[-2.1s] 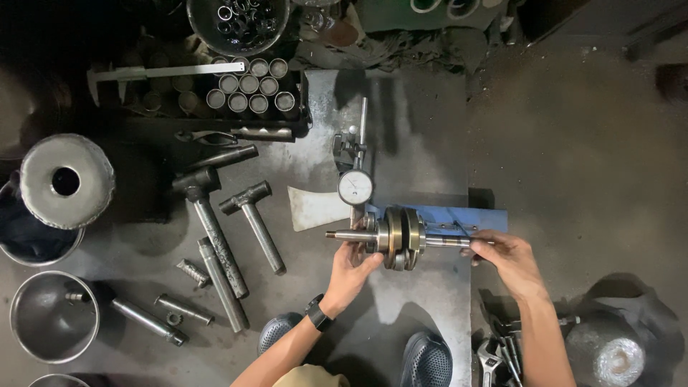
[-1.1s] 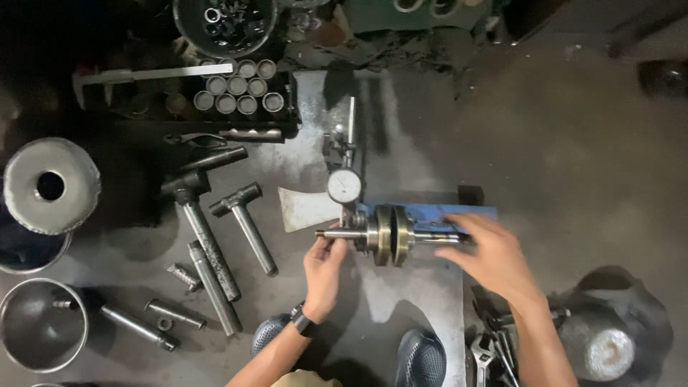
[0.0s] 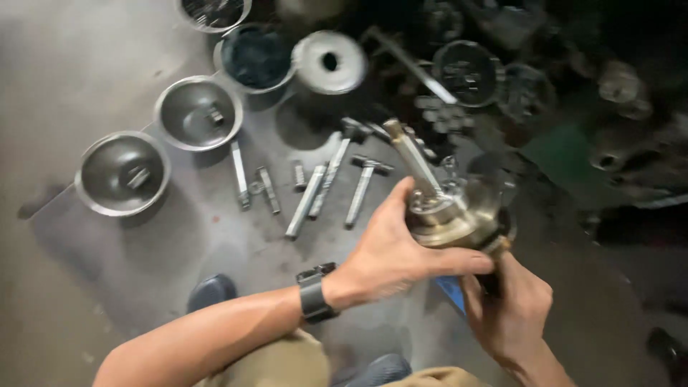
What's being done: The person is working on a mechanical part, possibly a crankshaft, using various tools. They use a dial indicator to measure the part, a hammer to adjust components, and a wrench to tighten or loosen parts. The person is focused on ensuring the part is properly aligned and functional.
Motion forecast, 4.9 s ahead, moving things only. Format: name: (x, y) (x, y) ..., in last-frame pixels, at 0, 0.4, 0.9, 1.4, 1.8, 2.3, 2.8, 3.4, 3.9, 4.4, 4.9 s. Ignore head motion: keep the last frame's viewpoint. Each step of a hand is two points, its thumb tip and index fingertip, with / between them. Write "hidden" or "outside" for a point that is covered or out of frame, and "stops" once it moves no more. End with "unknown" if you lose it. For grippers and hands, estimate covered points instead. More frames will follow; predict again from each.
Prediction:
crankshaft with connecting rod: (460, 215) (224, 211) (187, 239) (223, 193) (308, 207) (314, 218) (300, 222) (277, 181) (314, 205) (304, 185) (299, 176)
small metal ring: (256, 188) (256, 188) (268, 172) (291, 142) (303, 203) (314, 216) hidden hidden hidden hidden hidden
left hand: (475, 264)/(447, 193) (207, 226)/(231, 185) (172, 237)/(194, 219) (247, 218)/(205, 154) (313, 247)/(301, 167) (311, 253)/(308, 181) (305, 253)/(292, 189) (280, 199)/(245, 175) (327, 169)/(346, 166) (301, 133)/(330, 151) (303, 126)/(331, 147)
right hand: (462, 267)/(477, 253) (252, 165)/(249, 145) (256, 191)/(247, 173) (280, 159)/(287, 131) (298, 235)/(310, 194) (305, 231)/(314, 200) (309, 241)/(327, 223) (287, 143)/(279, 136) (330, 106)/(315, 106) (316, 228)/(341, 194) (284, 213)/(315, 181)

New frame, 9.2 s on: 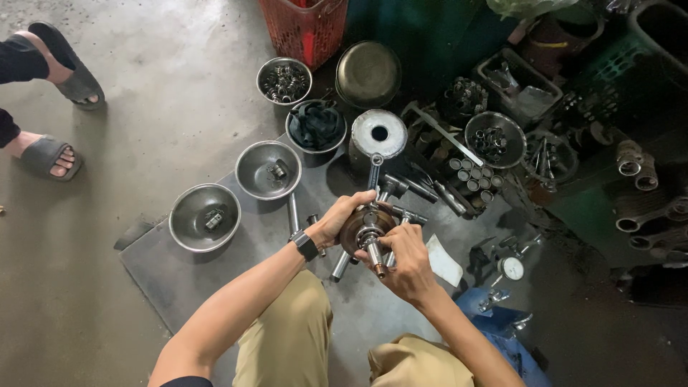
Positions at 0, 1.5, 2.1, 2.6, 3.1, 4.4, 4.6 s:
crankshaft with connecting rod: (368, 232) (288, 243) (354, 257) (351, 267) stops
long steel driver tube: (294, 216) (299, 221) (455, 253) (420, 266) stops
left hand: (371, 191)/(386, 208) (283, 213)/(302, 222) (358, 222)/(373, 236) (356, 230)/(371, 244) (353, 228)/(369, 243) stops
right hand: (358, 254)/(381, 242) (300, 238)/(308, 235) (476, 252)/(463, 247) (451, 260)/(429, 258) (442, 256)/(421, 255) (449, 257)/(428, 256) (450, 258)/(428, 256)

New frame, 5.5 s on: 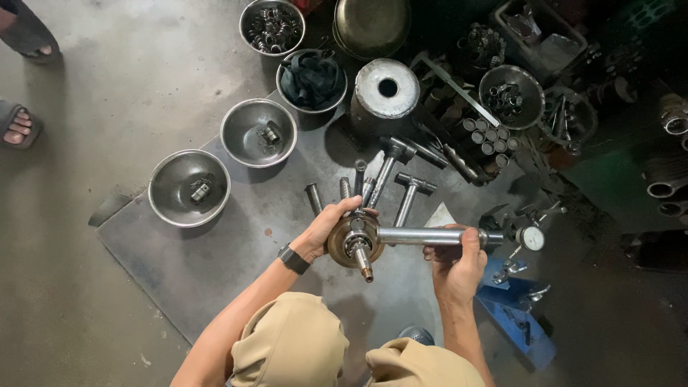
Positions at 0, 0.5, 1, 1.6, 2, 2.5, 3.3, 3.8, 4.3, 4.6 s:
crankshaft with connecting rod: (356, 241) (355, 236) (352, 226) (355, 245) (376, 265) (392, 219) (354, 218) (362, 231) stops
long steel driver tube: (440, 236) (456, 235) (387, 220) (363, 244) (403, 298) (376, 237) (368, 221) (394, 234) (395, 234) (397, 240)
small steel hammer: (409, 199) (409, 199) (409, 199) (409, 199) (409, 199) (413, 196) (455, 248) (544, 291) (506, 292) (491, 292)
left hand: (356, 198)/(374, 215) (346, 193)/(372, 210) (333, 190)/(365, 206) (347, 206)/(367, 224) (375, 224)/(384, 239) (399, 241)/(385, 190) (354, 239)/(352, 192) (365, 255)/(365, 199) stops
right hand: (474, 231)/(448, 229) (483, 231)/(464, 226) (369, 226)/(388, 206) (380, 220)/(387, 204) (397, 209)/(384, 226) (422, 183)/(403, 196) (443, 241)/(452, 229) (481, 283)/(492, 292) (404, 386)/(394, 375) (513, 330)/(514, 308)

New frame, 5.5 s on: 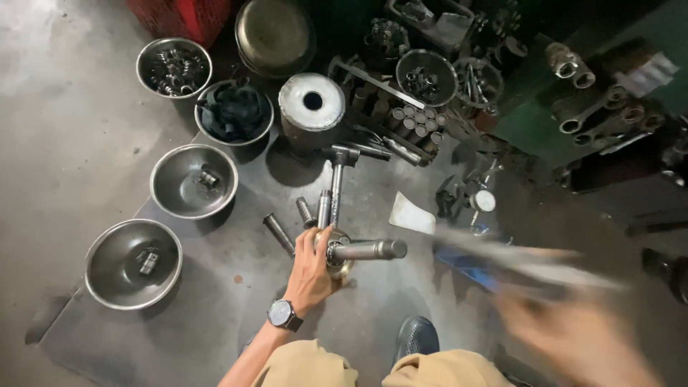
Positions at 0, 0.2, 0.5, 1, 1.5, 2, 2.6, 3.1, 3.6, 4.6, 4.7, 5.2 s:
crankshaft with connecting rod: (334, 254) (331, 250) (331, 248) (330, 249) (332, 250) (336, 250) (343, 254) (311, 275) (314, 271) (300, 257) (317, 243) (361, 208)
long steel driver tube: (370, 250) (363, 246) (364, 248) (359, 251) (361, 250) (367, 248) (377, 251) (315, 271) (324, 265) (346, 205) stops
small steel hammer: (527, 271) (659, 321) (603, 222) (641, 342) (653, 351) (678, 334) (524, 282) (402, 227) (357, 191) stops
left hand: (348, 277)/(328, 221) (350, 280)/(325, 222) (341, 276)/(327, 225) (351, 281)/(326, 221) (346, 277)/(329, 219) (342, 277)/(331, 223) (346, 274)/(335, 225) (320, 292)/(306, 240) (331, 286)/(315, 231) (327, 269)/(285, 225) (350, 256)/(302, 214) (320, 166)/(286, 125)
right hand: (483, 302)/(495, 305) (484, 314)/(491, 310) (466, 270)/(475, 258) (507, 318)/(501, 294) (475, 306)/(462, 288) (549, 267)/(549, 246) (561, 292)/(571, 299) (396, 229)/(399, 215) (357, 260)/(356, 224) (344, 251)/(338, 232) (360, 208)/(346, 205) (386, 184)/(375, 166)

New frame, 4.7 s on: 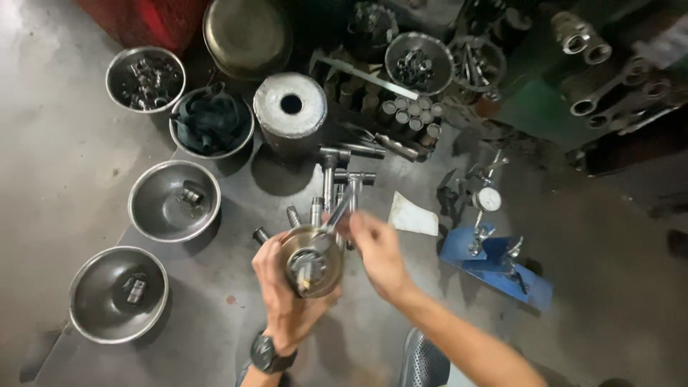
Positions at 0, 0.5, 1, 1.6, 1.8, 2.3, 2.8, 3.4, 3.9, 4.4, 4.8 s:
crankshaft with connecting rod: (311, 261) (340, 235) (338, 241) (343, 230) (343, 231) (336, 244) (317, 123) (300, 104) (282, 99) stops
dial indicator on stand: (488, 199) (488, 199) (488, 199) (488, 199) (488, 199) (488, 199) (488, 199) (488, 199) (488, 199) (475, 204) (481, 193)
left hand: (340, 282)/(278, 244) (273, 204)/(229, 156) (298, 198)/(323, 183) (309, 195)/(327, 203) (310, 196)/(324, 206) (309, 201)/(342, 211) (304, 244)/(317, 235) (280, 305)/(288, 297) (337, 231)/(331, 214) (449, 199)/(466, 171) (451, 186)/(467, 154)
right hand: (349, 225)/(334, 222) (328, 250)/(316, 221) (328, 212)/(315, 212) (329, 184)/(320, 186) (328, 183)/(319, 186) (336, 195)/(335, 204) (301, 57)/(312, 88) (281, 37)/(281, 58) (372, 306)/(374, 297) (439, 295)/(436, 297) (432, 288)/(431, 293)

